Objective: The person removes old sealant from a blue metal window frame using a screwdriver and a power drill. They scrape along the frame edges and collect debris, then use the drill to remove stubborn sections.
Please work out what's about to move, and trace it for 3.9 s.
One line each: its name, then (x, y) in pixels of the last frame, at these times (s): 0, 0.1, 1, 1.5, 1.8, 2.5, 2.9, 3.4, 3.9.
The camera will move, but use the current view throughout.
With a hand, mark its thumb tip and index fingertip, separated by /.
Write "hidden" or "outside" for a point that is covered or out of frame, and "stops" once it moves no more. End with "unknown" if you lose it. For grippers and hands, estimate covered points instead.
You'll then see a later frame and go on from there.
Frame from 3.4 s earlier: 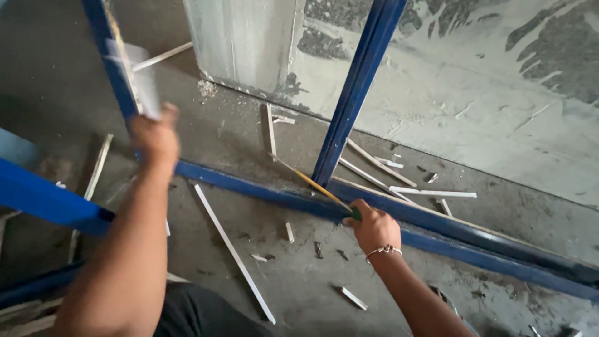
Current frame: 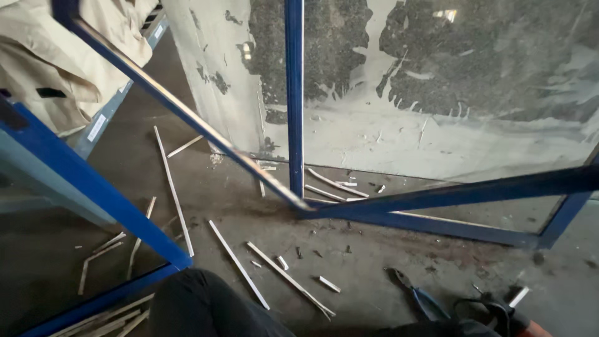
blue metal window frame: (314, 208) (344, 212) (342, 217) (338, 234) stops
green-handled screwdriver with yellow shaft: hidden hidden hidden (456, 258) (440, 242) (374, 237) (321, 238) (394, 200) (420, 195)
blue-handled pliers: (416, 294) (416, 294) (416, 294) (416, 294) (416, 294) (410, 286) (407, 282) (459, 257) (449, 248)
right hand: (576, 199)/(563, 206) (564, 212)/(556, 220) (529, 208)/(528, 213) (428, 252)/(428, 255) (414, 238)/(413, 241) (366, 259)/(373, 248) (418, 299)/(425, 283) (453, 262)/(451, 265) (445, 252)/(441, 248)

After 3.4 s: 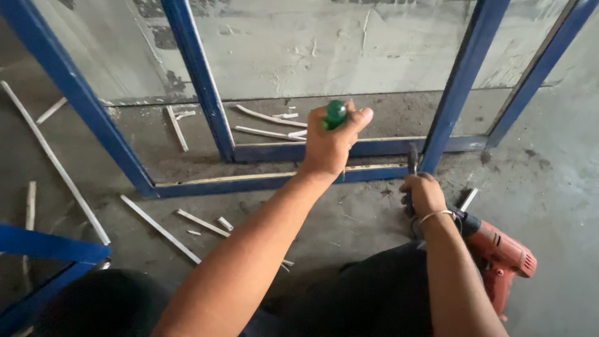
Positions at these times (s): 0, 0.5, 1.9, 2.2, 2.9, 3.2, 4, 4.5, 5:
green-handled screwdriver with yellow shaft: (338, 126) (369, 114) (395, 109) (405, 114) (388, 98) (386, 97) (386, 95) (382, 92) (374, 104)
blue-handled pliers: (413, 173) (403, 167) (489, 122) (502, 81) (413, 118) (547, 7) (426, 62) (398, 191) (392, 215)
left hand: (369, 112)/(353, 132) (399, 113)/(373, 132) (418, 118)/(397, 130) (422, 123)/(401, 133) (408, 109)/(392, 121) (404, 106)/(387, 120) (402, 102)/(387, 116) (398, 101)/(383, 116) (402, 96)/(401, 96)
right hand: (407, 179)/(405, 182) (399, 171)/(395, 167) (464, 140)/(462, 135) (479, 93)/(476, 91) (451, 100)/(440, 96) (480, 45)/(478, 45) (454, 80)/(447, 62) (394, 205)/(401, 217) (363, 67)/(367, 74)

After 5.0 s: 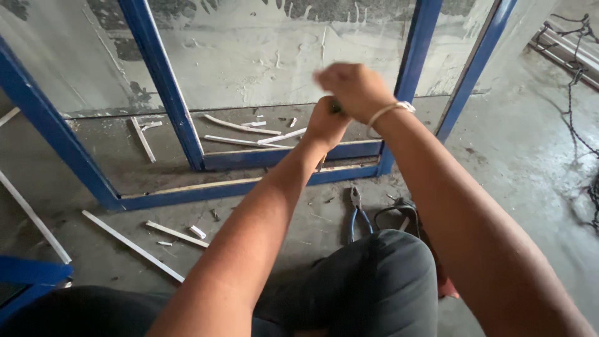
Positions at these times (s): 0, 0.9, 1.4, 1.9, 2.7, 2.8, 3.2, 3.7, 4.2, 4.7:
green-handled screwdriver with yellow shaft: (334, 110) (357, 214) (392, 177) (362, 208) (384, 163) (384, 157) (378, 194) (381, 181) (375, 181) (372, 163)
left hand: (358, 104)/(358, 104) (291, 185)/(282, 181) (291, 186)/(281, 181) (290, 188)/(279, 181) (304, 186)/(295, 178) stops
right hand: (322, 78)/(326, 84) (378, 253)/(371, 236) (427, 186)/(414, 173) (385, 240)/(386, 214) (416, 162)/(409, 158) (409, 154)/(404, 153) (407, 207)/(394, 191) (408, 188)/(390, 177) (402, 187)/(389, 177) (398, 160)/(396, 160)

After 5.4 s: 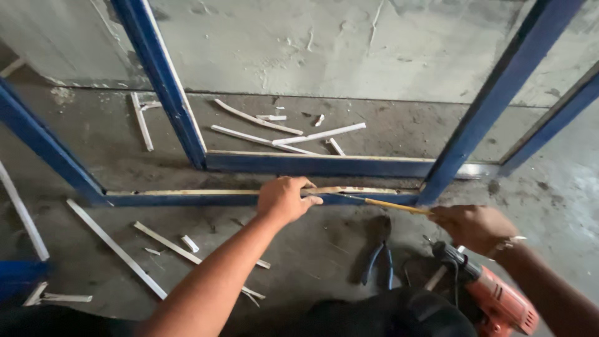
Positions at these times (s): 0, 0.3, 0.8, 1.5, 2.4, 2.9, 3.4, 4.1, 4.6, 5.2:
green-handled screwdriver with yellow shaft: (402, 208) (402, 204) (399, 201) (397, 200) (388, 198) (395, 193) (398, 199) (387, 194) (394, 197) (380, 189)
left hand: (321, 201)/(311, 186) (322, 201)/(311, 186) (322, 200)/(312, 186) (322, 200)/(312, 185) (322, 200)/(311, 185) (323, 200)/(313, 186) (259, 206)/(247, 186) (258, 206)/(245, 189) (258, 204)/(248, 186) (258, 200)/(246, 181)
right hand: (431, 220)/(426, 208) (435, 218)/(433, 212) (428, 217)/(427, 211) (427, 215)/(433, 214) (414, 208)/(423, 204) (424, 203)/(441, 202) (445, 213)/(453, 202) (427, 202)/(432, 192) (430, 207)/(437, 196) (421, 200)/(426, 191)

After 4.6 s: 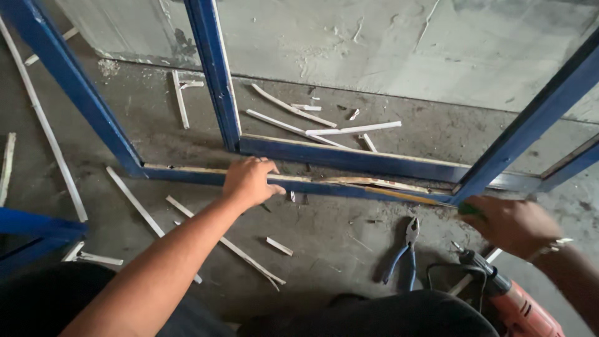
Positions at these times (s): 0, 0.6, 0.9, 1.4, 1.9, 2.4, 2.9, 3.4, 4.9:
green-handled screwdriver with yellow shaft: (421, 200) (409, 190) (406, 186) (397, 185) (398, 189) (397, 189) (399, 189) (400, 184) (415, 198)
right hand: (459, 215)/(468, 204) (452, 206)/(457, 198) (450, 203)/(456, 196) (435, 192)/(442, 183) (436, 201)/(442, 187) (439, 205)/(443, 194) (446, 207)/(457, 199) (454, 200)/(460, 196) (457, 217)/(478, 215)

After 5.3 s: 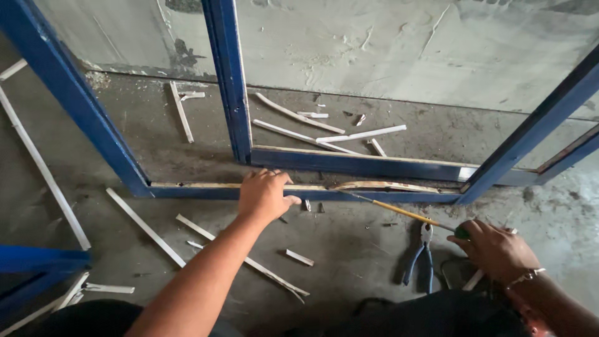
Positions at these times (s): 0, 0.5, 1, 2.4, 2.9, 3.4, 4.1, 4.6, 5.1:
green-handled screwdriver with yellow shaft: (412, 215) (399, 212) (374, 196) (393, 194) (367, 259) (348, 230) (344, 209) (343, 190) (308, 200)
left hand: (299, 201)/(288, 183) (297, 202)/(286, 184) (297, 201)/(288, 187) (299, 191)/(288, 175) (297, 190)/(287, 170) (318, 208)/(311, 190) (300, 231)/(298, 221) (303, 183)/(307, 175) (263, 199)/(264, 186)
right hand: (458, 241)/(468, 233) (447, 246)/(439, 233) (407, 224)/(405, 212) (422, 223)/(426, 210) (360, 284)/(344, 292) (328, 239)/(319, 240) (332, 211)/(315, 218) (493, 169)/(486, 167) (480, 173)/(484, 167)

